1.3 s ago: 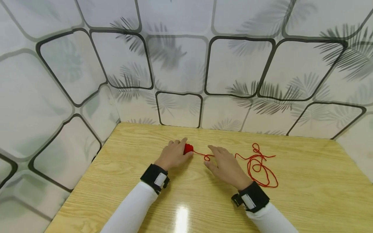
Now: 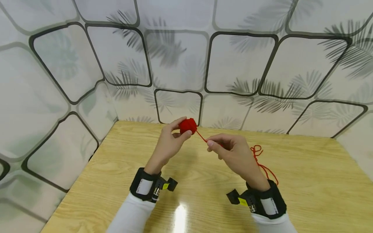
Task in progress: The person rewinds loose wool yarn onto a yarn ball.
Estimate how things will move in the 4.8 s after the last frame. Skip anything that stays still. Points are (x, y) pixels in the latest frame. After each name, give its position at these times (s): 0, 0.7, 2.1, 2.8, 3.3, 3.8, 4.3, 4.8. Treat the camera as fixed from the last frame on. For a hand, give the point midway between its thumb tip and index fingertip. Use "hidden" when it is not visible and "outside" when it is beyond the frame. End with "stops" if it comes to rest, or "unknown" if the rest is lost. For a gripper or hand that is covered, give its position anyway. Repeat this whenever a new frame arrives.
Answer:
red yarn ball with strand: (188, 127) (163, 118) (213, 163) (217, 158) (203, 135) (202, 132) (214, 151) (217, 167)
left hand: (189, 125) (164, 116) (213, 156) (217, 154) (201, 131) (199, 128) (213, 145) (219, 163)
right hand: (208, 144) (240, 141) (239, 137) (239, 136) (205, 171) (201, 171) (210, 164) (224, 150)

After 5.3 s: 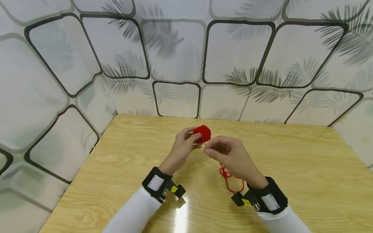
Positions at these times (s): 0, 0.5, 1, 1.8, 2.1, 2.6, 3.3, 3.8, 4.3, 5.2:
red yarn ball with strand: (202, 135) (203, 139) (208, 154) (205, 141) (210, 157) (204, 149) (200, 143) (217, 162) (212, 156) (217, 171)
left hand: (200, 131) (201, 133) (208, 148) (204, 137) (209, 151) (203, 144) (198, 139) (216, 158) (212, 151) (217, 165)
right hand: (206, 150) (208, 152) (210, 138) (209, 154) (211, 143) (209, 149) (209, 168) (223, 157) (216, 165) (223, 155)

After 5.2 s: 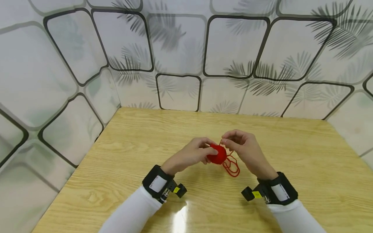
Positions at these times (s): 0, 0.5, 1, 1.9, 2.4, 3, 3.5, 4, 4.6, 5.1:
red yarn ball with strand: (217, 154) (207, 134) (211, 138) (207, 137) (209, 136) (209, 144) (204, 129) (216, 156) (206, 136) (201, 126)
left hand: (217, 148) (204, 130) (209, 133) (205, 131) (208, 132) (210, 139) (202, 126) (216, 150) (204, 130) (197, 119)
right hand: (222, 140) (212, 151) (214, 149) (208, 156) (214, 150) (216, 147) (209, 155) (223, 141) (211, 152) (209, 153)

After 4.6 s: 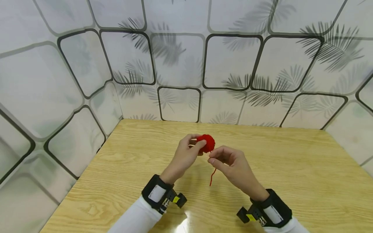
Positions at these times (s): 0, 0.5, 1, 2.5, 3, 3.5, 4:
red yarn ball with strand: (206, 144) (201, 134) (204, 140) (207, 149) (210, 156) stops
left hand: (204, 138) (197, 128) (203, 133) (209, 145) (212, 146) (213, 145) (209, 144)

